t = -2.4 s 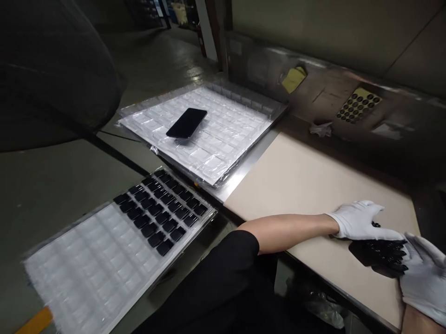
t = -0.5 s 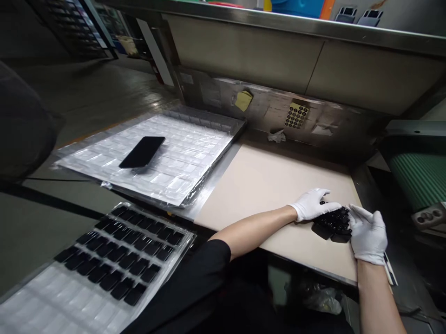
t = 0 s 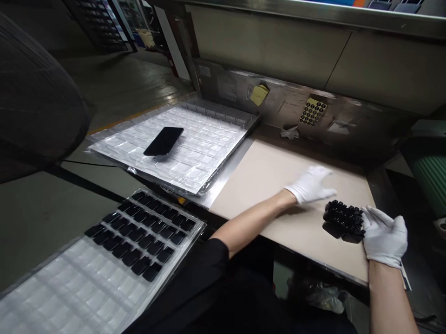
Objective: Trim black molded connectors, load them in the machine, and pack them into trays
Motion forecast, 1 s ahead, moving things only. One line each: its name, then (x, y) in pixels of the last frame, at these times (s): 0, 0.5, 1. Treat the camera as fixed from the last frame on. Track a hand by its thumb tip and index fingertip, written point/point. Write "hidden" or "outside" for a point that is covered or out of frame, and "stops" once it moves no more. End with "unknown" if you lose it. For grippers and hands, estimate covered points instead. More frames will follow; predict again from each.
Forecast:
left hand: (331, 192)/(327, 171) (212, 177)/(204, 166) (207, 177)/(209, 164)
right hand: (402, 216)/(374, 210) (391, 213)/(372, 210) (390, 213)/(372, 209)

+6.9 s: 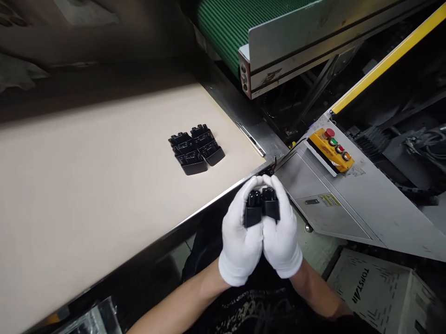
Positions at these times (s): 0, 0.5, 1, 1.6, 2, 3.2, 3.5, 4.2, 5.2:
black molded connector: (253, 208) (259, 202) (256, 201) (247, 220) (245, 221) (228, 220) (232, 242) (259, 249) (240, 242)
black molded connector: (270, 204) (275, 201) (273, 200) (279, 219) (277, 219) (267, 208) (269, 224) (271, 223) (256, 267)
left hand: (262, 212)/(258, 181) (262, 211)/(265, 179) (266, 206)/(270, 183) (263, 232)/(243, 185) (260, 230)/(238, 184) (239, 221)/(246, 209) (257, 255)/(255, 234) (276, 258)/(274, 249) (249, 232)/(256, 220)
right hand: (267, 208)/(271, 176) (269, 209)/(282, 174) (272, 206)/(272, 184) (262, 228)/(282, 189) (265, 222)/(280, 190) (274, 203)/(259, 199) (261, 230)/(251, 224) (264, 231)/(253, 214) (243, 266)/(234, 253)

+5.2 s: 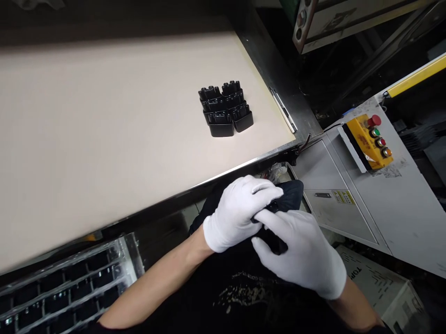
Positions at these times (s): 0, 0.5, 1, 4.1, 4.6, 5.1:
black molded connector: (263, 213) (219, 131) (171, 42) (208, 80) stops
black molded connector: (277, 241) (273, 231) (265, 74) (231, 78) stops
left hand: (273, 206)/(283, 196) (268, 211)/(274, 199) (189, 75)/(173, 66) (181, 45)/(179, 45) unknown
right hand: (263, 237)/(256, 223) (256, 239)/(251, 221) (256, 92)/(264, 70) (248, 71)/(240, 76) (381, 205)/(362, 196) outside

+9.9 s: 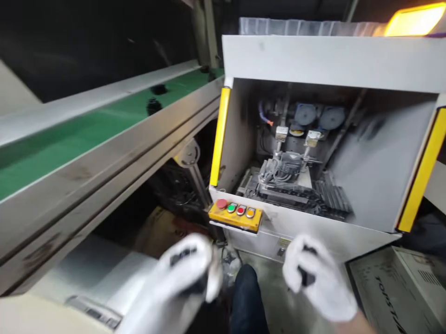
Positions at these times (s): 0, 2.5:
right hand: (287, 257)/(292, 272) (304, 123)/(307, 125)

